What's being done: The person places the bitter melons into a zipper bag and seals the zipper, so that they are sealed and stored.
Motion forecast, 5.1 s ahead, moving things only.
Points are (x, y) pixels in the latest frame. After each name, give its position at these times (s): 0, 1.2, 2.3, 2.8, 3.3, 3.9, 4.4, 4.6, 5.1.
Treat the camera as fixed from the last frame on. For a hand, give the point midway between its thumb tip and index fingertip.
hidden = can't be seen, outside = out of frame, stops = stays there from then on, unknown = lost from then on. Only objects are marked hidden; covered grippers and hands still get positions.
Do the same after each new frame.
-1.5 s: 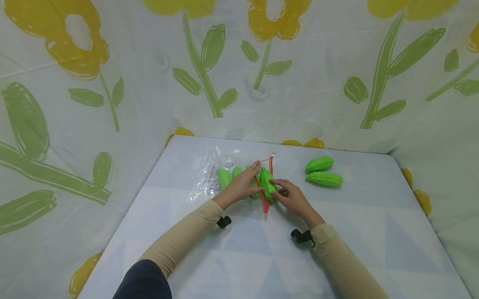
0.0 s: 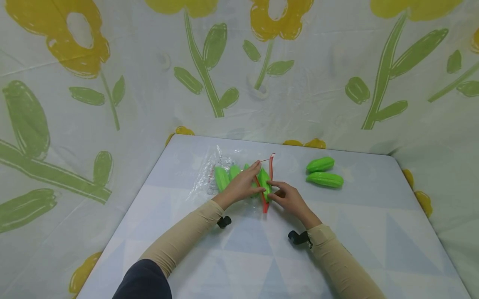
right hand: (266, 190) (267, 189) (283, 188) (292, 188) (304, 188) (319, 187) (331, 185) (333, 183) (335, 181)

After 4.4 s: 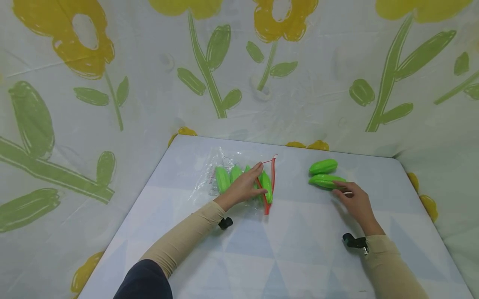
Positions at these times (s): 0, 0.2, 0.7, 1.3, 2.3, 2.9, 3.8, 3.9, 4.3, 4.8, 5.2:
green bitter melon: (328, 181) (328, 181) (328, 181) (327, 182) (325, 187) (321, 190) (318, 193) (318, 193) (317, 193) (313, 191) (308, 190)
right hand: (334, 187) (337, 186) (339, 183) (333, 184) (329, 190) (324, 195) (321, 199) (320, 199) (319, 198) (315, 196) (311, 196)

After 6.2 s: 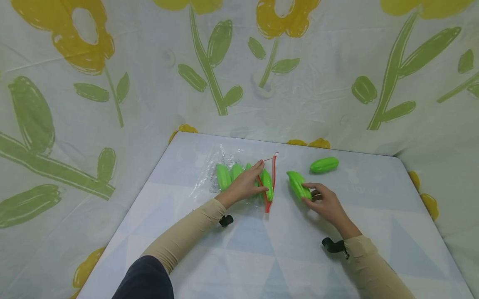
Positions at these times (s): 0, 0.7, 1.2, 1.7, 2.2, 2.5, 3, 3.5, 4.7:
green bitter melon: (299, 186) (292, 185) (289, 186) (284, 185) (280, 185) (278, 185) (273, 185) (269, 186) (265, 186)
right hand: (302, 193) (294, 192) (291, 193) (286, 192) (282, 191) (279, 191) (274, 191) (271, 190) (268, 190)

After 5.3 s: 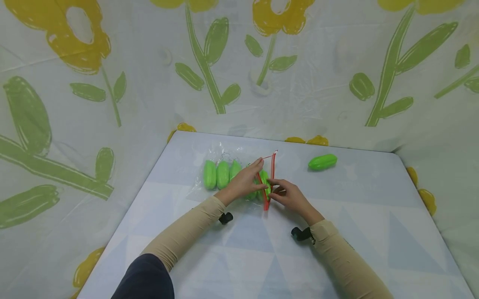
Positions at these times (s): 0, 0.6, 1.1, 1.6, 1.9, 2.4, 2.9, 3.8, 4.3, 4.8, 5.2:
green bitter melon: (323, 162) (323, 162) (323, 162) (323, 162) (323, 162) (323, 162) (323, 162) (322, 163) (319, 163) (318, 164) (315, 170)
right hand: (267, 189) (275, 186) (285, 183) (300, 177) (309, 174) (320, 169) (328, 163) (326, 163) (323, 164) (321, 168) (318, 174)

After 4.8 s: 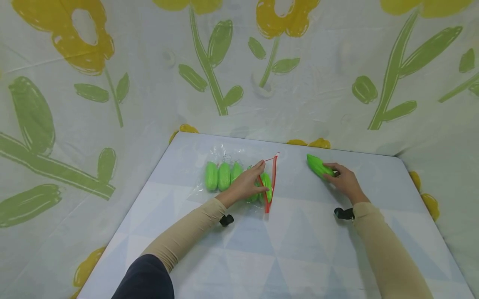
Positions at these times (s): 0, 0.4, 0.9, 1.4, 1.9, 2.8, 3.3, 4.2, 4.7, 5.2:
green bitter melon: (320, 167) (317, 173) (314, 179) (311, 185) (309, 188) (309, 188) (308, 188) (302, 183) (295, 183) (289, 182)
right hand: (323, 170) (320, 177) (316, 185) (313, 191) (312, 195) (312, 195) (311, 194) (306, 190) (299, 190) (292, 189)

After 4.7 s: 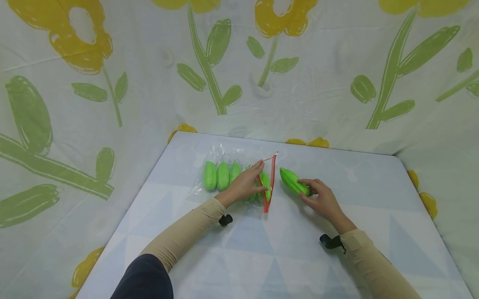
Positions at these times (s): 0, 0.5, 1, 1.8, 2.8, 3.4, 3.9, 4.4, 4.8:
green bitter melon: (294, 182) (288, 181) (282, 182) (277, 184) (275, 174) (271, 173) (267, 170) (264, 170) (261, 169)
right hand: (298, 189) (291, 188) (285, 189) (281, 191) (277, 179) (274, 177) (273, 176) stops

